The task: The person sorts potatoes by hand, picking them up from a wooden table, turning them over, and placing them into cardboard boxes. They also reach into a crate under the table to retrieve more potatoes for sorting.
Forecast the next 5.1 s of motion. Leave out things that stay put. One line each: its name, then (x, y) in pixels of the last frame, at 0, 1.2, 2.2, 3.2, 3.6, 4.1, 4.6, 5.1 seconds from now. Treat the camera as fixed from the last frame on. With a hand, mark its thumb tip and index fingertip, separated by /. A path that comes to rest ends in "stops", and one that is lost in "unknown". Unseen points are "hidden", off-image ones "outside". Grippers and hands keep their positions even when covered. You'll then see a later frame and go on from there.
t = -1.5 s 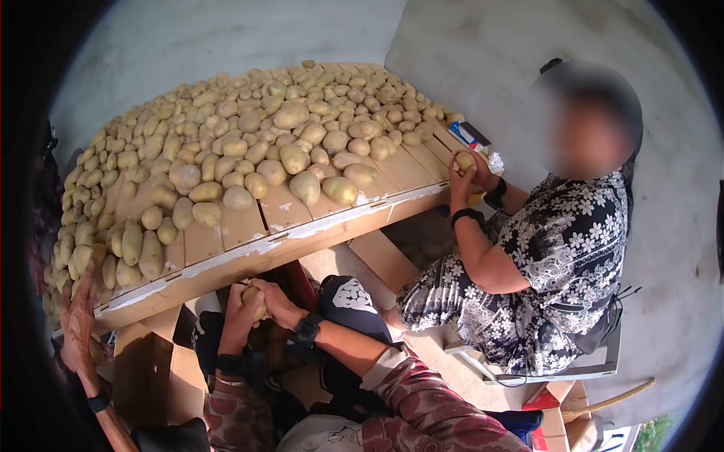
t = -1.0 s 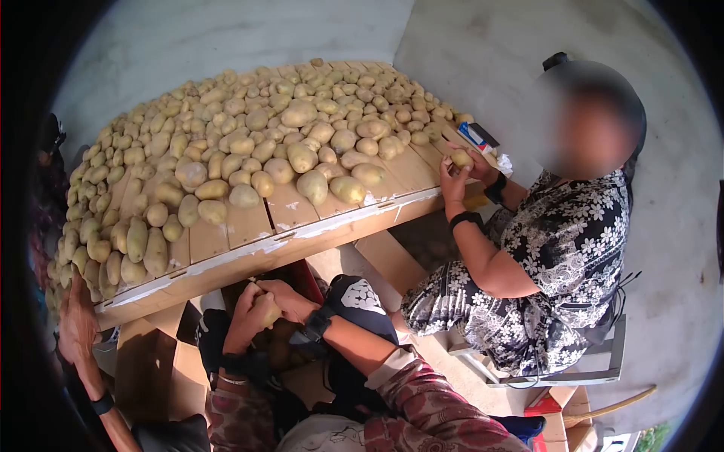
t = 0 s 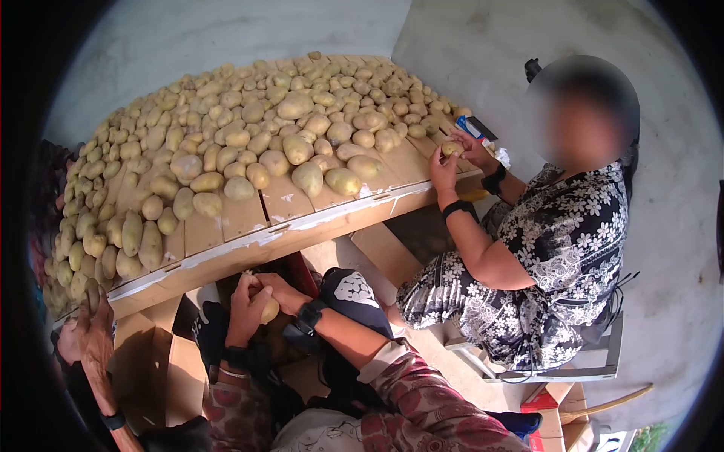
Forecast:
yellow potato: (267, 308) hidden (256, 299) (256, 296) (257, 296) (261, 323) (258, 335) (276, 310)
left hand: (272, 291)/(262, 293) (253, 273)/(255, 273) (275, 310)/(264, 289) (261, 302)/(254, 278) (251, 296)/(252, 278) (267, 338)/(262, 308) (251, 330)/(254, 326) (186, 319)/(185, 309)
right hand: (252, 283)/(246, 290) (250, 264)/(239, 274) (247, 266)/(236, 287) (254, 271)/(248, 280) (249, 292)/(249, 281) (253, 321)/(250, 307) (254, 329)/(249, 315) (268, 315)/(277, 295)

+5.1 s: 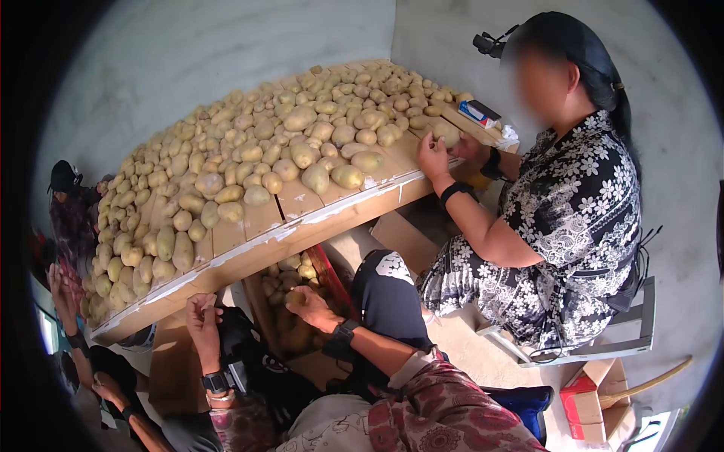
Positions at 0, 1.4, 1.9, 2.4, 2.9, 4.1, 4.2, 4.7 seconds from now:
golden oval potato: (271, 182) (271, 182) hidden hidden hidden (255, 299) (254, 290) (257, 291)
greenish oval potato: (257, 194) (257, 194) (251, 196) (249, 203) (253, 209) (276, 204) stops
left hand: (210, 306)/(209, 297) (186, 324)/(192, 332) (184, 328)/(188, 333) (187, 326)/(191, 330) (185, 324)/(191, 329) (219, 297)/(227, 295) (231, 293)/(241, 290) (246, 288)/(261, 284)
right hand: (288, 304)/(296, 286) (261, 226)/(266, 209) (251, 207)/(259, 187) (254, 210)/(262, 190) (252, 221)/(267, 202) (250, 284)/(254, 293) (247, 279)/(249, 280) (250, 269)/(249, 269)

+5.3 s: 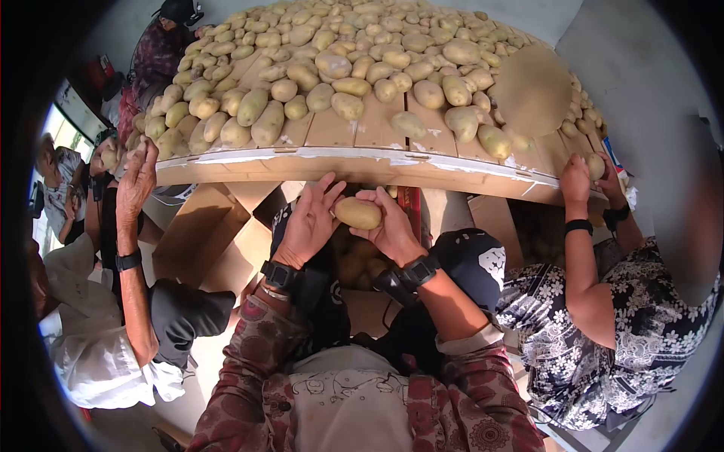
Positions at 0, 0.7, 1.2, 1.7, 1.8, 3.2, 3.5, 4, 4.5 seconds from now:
golden oval potato: (358, 212) (350, 234) (363, 224) (333, 207) (333, 201) hidden hidden hidden hidden
left hand: (307, 184)/(335, 175) (364, 232)/(369, 218) (363, 236)/(367, 227) (331, 220)/(342, 192) (330, 224)/(341, 189) (289, 208)/(309, 186) (304, 208)/(322, 188) (311, 210)/(326, 191) (296, 209)/(314, 193)
right hand: (382, 186)/(359, 193) (366, 200)/(345, 205) (549, 165)/(547, 157) (393, 177)/(370, 186) (376, 186)/(359, 193) (383, 217)/(380, 209) (375, 225)/(375, 220) (373, 216)/(380, 222) (411, 132)/(416, 114)

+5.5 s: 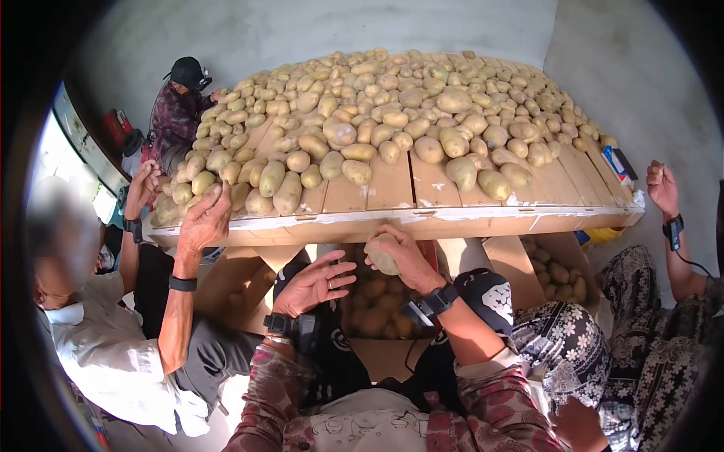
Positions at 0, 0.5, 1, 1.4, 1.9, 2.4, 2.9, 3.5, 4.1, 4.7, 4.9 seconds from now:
greenish oval potato: (384, 255) (366, 288) (363, 290) (421, 261) (421, 206) (445, 176) (474, 142) (565, 167) (406, 221) (414, 232) (416, 236)
pale yellow oblong potato: (389, 151) (389, 151) (389, 151) (389, 151) (389, 151) (387, 149) (495, 95) (607, 137) (369, 186) (375, 184) (380, 185)
left hand: (327, 267)/(342, 253) (346, 266)/(366, 260) (355, 264)/(370, 257) (353, 271)/(364, 261) (339, 274)/(351, 261) (338, 275)/(353, 263) (349, 279)/(362, 265) (364, 278)/(375, 266) (333, 277)/(346, 265) (306, 278)/(322, 264) (318, 278)/(332, 265)
right hand: (374, 240)/(370, 241) (359, 266)/(351, 272) (360, 262)/(350, 274) (428, 243)/(421, 241) (405, 187)/(405, 191) (384, 153)/(405, 154) (487, 107)/(481, 105) (603, 146)/(588, 136) (374, 195)/(382, 204) (386, 198)/(397, 174) (400, 209)/(397, 212)

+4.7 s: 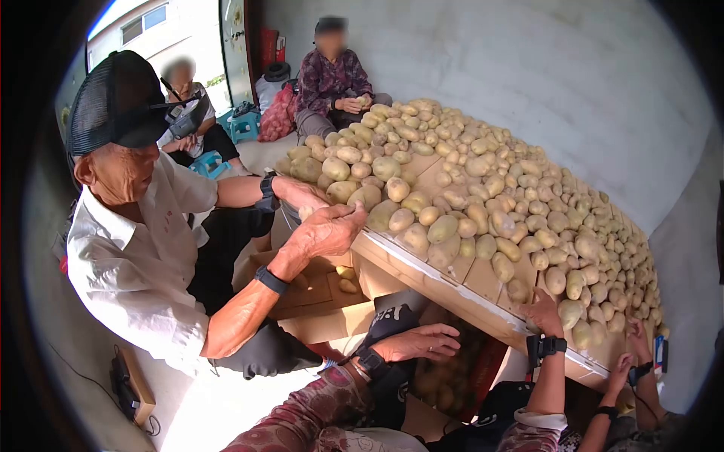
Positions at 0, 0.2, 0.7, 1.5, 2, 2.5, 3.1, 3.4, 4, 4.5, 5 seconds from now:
greenish oval potato: (525, 346) (525, 349) (488, 369) (522, 358) (522, 357) (519, 356) (500, 335) (537, 234) (534, 310) stops
left hand: (445, 340)/(458, 334) (451, 344)/(461, 338) (497, 384)/(497, 365) (470, 302)/(446, 264) (509, 315)/(509, 290) (488, 352)/(484, 346) (482, 324)/(481, 322) (440, 300)/(441, 304) (479, 248)/(462, 219) (433, 188)/(409, 180) (445, 203)/(422, 196)
right hand: (520, 307)/(534, 291) (534, 326)/(529, 326) (501, 358)/(493, 358) (540, 346)/(528, 345) (544, 343)/(535, 345) (538, 347)/(531, 342) (496, 347)/(503, 327) (537, 251)/(545, 237) (533, 313)/(544, 308) (530, 315)/(542, 306) (527, 316)/(544, 305)

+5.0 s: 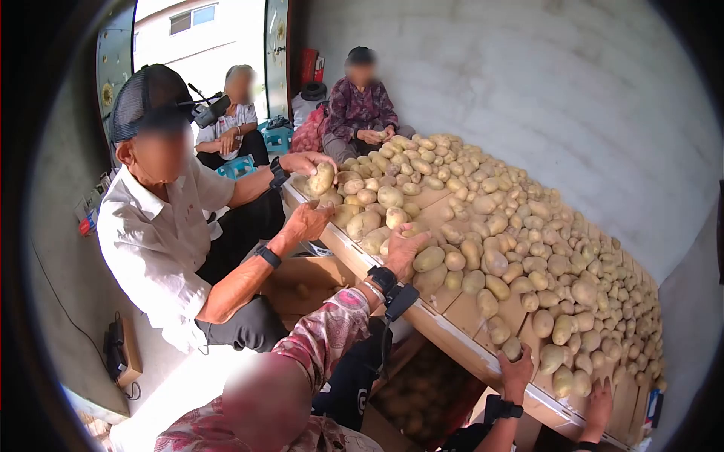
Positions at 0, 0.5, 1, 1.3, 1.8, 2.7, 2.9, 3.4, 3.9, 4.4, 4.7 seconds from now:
greenish oval potato: (512, 348) (516, 343) (517, 340) (517, 341) (516, 338) (484, 319) (481, 328) (435, 347) (430, 352) (438, 383) (443, 382)
pale yellow oblong potato: (498, 330) (498, 330) (498, 330) (498, 330) (498, 330) hidden hidden (463, 365) (461, 378) (466, 381) (469, 385)
left hand: (430, 233)/(412, 225) (424, 229)/(416, 226) (431, 251)/(428, 248) (425, 294)/(423, 292) (428, 323)/(434, 317) (443, 355)/(449, 348) (454, 347)/(455, 348) (446, 330)/(454, 344) (446, 339)/(447, 354) (459, 378)/(457, 385) (451, 380)/(459, 376)
right hand: (501, 354)/(522, 345) (508, 345)/(524, 341) (508, 348)/(532, 336) (514, 349)/(537, 339) (507, 346)/(531, 331) (476, 328)/(494, 316) (473, 334)/(493, 323) (455, 358)/(463, 348) (472, 373)/(466, 363) (483, 376)/(470, 367) (483, 380)/(464, 371)

